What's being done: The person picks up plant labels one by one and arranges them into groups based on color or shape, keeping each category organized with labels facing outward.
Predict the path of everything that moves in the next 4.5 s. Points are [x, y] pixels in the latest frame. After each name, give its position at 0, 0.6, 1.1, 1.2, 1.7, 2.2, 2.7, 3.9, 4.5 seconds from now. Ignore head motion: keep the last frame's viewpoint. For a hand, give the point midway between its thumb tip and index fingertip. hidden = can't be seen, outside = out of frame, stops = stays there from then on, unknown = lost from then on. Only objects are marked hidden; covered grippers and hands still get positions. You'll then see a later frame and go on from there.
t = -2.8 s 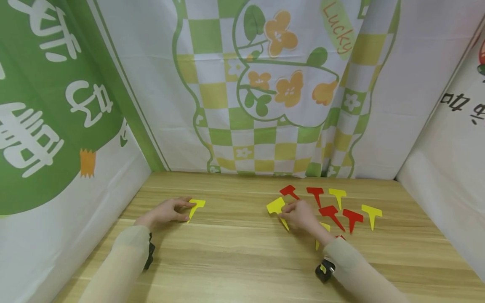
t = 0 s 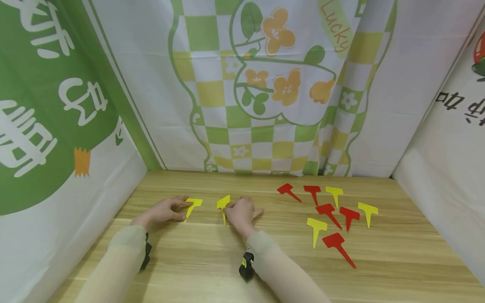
yellow T-shaped plant label: [224, 205] [222, 206] [221, 206] [219, 206] [218, 206] [216, 207] stops

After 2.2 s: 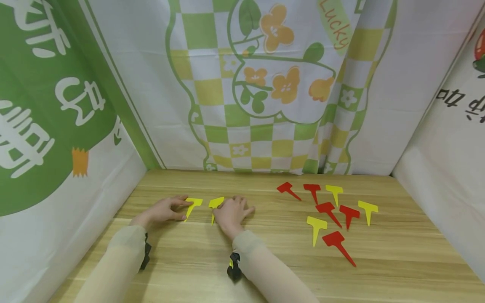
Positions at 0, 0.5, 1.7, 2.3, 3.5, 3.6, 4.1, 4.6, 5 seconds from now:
right hand: [212, 211] [212, 211] [211, 210] [220, 206] [256, 203] [259, 203] [280, 206] [298, 215] [307, 221]

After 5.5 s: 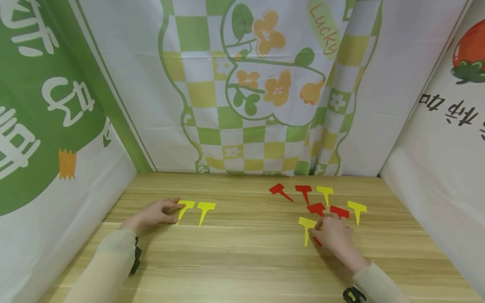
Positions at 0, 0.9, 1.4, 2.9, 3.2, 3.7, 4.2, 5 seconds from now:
yellow T-shaped plant label: [307, 227] [307, 227] [309, 226] [308, 223] [308, 223] [310, 220] [308, 220] [294, 216]
right hand: [304, 230] [302, 230] [304, 228] [306, 223] [305, 224] [303, 226] [300, 225] [287, 220]

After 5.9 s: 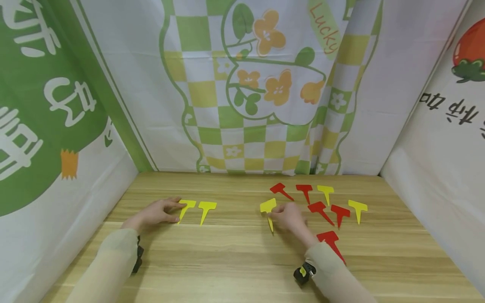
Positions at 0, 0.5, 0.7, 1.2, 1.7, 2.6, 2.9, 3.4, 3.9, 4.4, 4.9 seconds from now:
yellow T-shaped plant label: [268, 210] [256, 210] [253, 209] [245, 208] [237, 208] [231, 208] stops
right hand: [263, 216] [250, 212] [247, 211] [238, 211] [231, 211] [227, 213] stops

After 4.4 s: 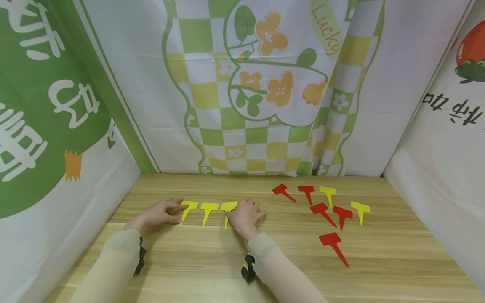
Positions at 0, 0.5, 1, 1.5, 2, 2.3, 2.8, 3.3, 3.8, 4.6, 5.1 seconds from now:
right hand: [226, 212] [226, 212] [225, 213] [225, 213] [226, 212] [228, 212] [228, 211] [239, 208] [261, 204] [299, 200] [313, 197]

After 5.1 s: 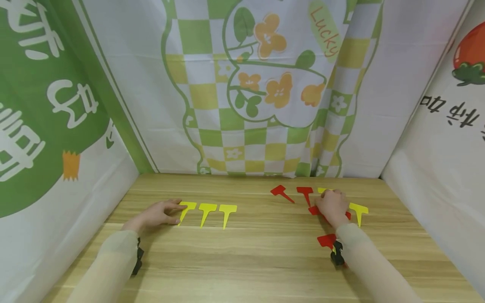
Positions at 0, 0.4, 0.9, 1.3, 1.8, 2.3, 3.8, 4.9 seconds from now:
right hand: [311, 198] [316, 197] [317, 201] [319, 199] stops

